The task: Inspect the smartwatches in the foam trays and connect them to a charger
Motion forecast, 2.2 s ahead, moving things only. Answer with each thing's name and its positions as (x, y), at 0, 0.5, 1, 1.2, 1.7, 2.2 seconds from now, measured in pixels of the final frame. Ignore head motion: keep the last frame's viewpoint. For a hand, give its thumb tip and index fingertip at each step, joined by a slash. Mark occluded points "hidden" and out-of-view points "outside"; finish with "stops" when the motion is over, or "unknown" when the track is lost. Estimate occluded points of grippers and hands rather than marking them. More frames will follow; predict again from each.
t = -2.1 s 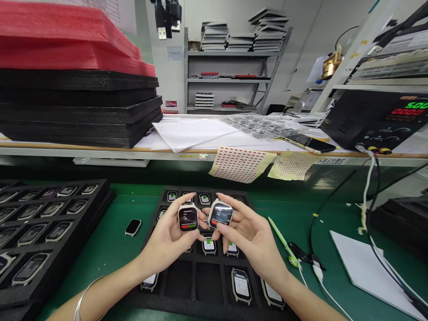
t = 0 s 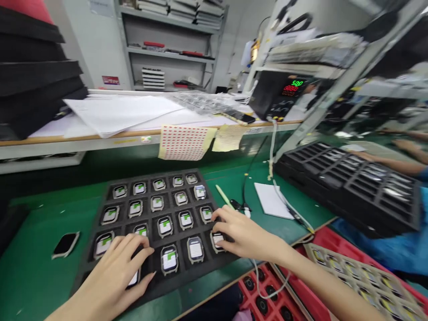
white-cased smartwatch: (195, 249) (197, 247) (200, 244) (201, 243) (159, 226) (164, 231)
white-cased smartwatch: (218, 239) (220, 251) (225, 240) (222, 231) (192, 233) (195, 226)
right hand: (218, 242)/(216, 235) (222, 261)/(224, 241) (229, 261)/(223, 234) (236, 252)/(215, 220) (192, 253)/(186, 218) (193, 218)/(191, 214)

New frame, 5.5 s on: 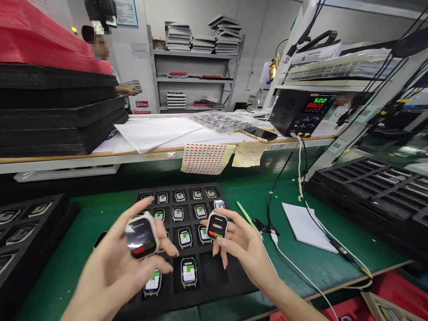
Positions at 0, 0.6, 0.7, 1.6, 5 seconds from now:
white-cased smartwatch: (189, 272) (189, 272) (189, 272) (189, 272) outside
white-cased smartwatch: hidden (178, 239) (176, 236) (174, 238) outside
white-cased smartwatch: (217, 226) (217, 230) (215, 231) (212, 241) outside
black foam tray of lit smartwatches: (184, 236) (184, 236) (184, 236) (184, 236) outside
right hand: (217, 235)/(215, 211) (215, 224)/(213, 217) (216, 227)/(212, 216) (213, 233)/(206, 226) (54, 272)/(91, 239)

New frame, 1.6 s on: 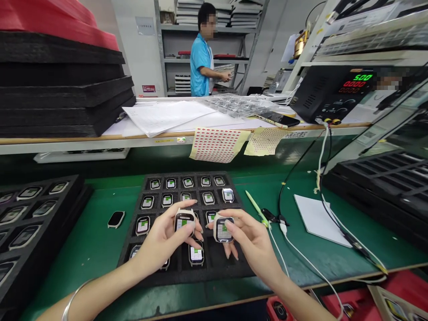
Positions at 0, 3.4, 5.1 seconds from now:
white-cased smartwatch: (196, 254) outside hidden
white-cased smartwatch: (185, 223) outside hidden
white-cased smartwatch: (224, 228) (61, 303) hidden
black foam tray of lit smartwatches: (189, 221) outside hidden
smartwatch with dark screen: (116, 218) hidden (152, 232)
right hand: (226, 221)/(218, 213) (75, 245)/(106, 217) (296, 224)/(292, 215)

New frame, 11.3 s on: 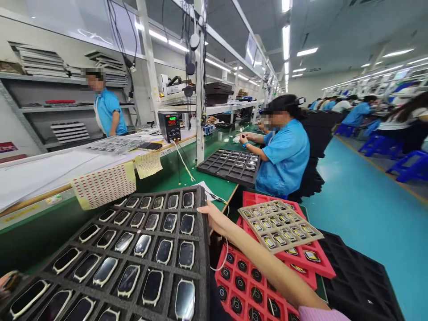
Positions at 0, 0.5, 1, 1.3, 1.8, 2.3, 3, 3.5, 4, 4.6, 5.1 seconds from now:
black foam tray of unlit smartwatches: (124, 254) (108, 267) (101, 267) (91, 290) stops
smartwatch with dark screen: hidden hidden hidden (16, 243) (81, 214) (87, 212) (84, 212) (87, 207) (54, 256) (68, 270) (88, 274)
small red-marked sticker: hidden hidden hidden hidden hidden hidden hidden hidden hidden (60, 257) (90, 266)
right hand: (197, 209)/(195, 200) (152, 184)/(151, 188) (136, 191)/(141, 196) (128, 187)/(129, 189) (99, 200)/(93, 199) (103, 199)/(96, 200) (101, 199)/(93, 202) unknown

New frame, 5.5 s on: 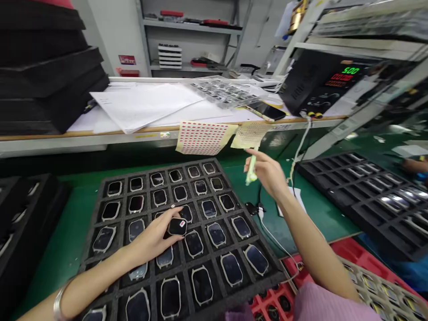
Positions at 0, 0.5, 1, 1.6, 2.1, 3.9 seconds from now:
smartwatch with dark screen: (177, 226) (175, 224) (174, 225) (167, 225) (141, 259) (170, 207)
light green pen: (251, 169) (211, 207) (205, 205) (211, 205) (260, 201) hidden
small red-marked sticker: (182, 223) (181, 221) (179, 221) (173, 225) hidden hidden
left hand: (181, 234)/(184, 209) (181, 233)/(184, 219) (181, 235)/(183, 219) (174, 241)/(174, 222) (150, 274)/(149, 249) (147, 276)/(150, 253)
right hand: (250, 163)/(242, 152) (183, 213)/(182, 218) (177, 215)/(184, 222) (176, 212)/(184, 215) (251, 199)/(251, 193) (174, 216)/(167, 209)

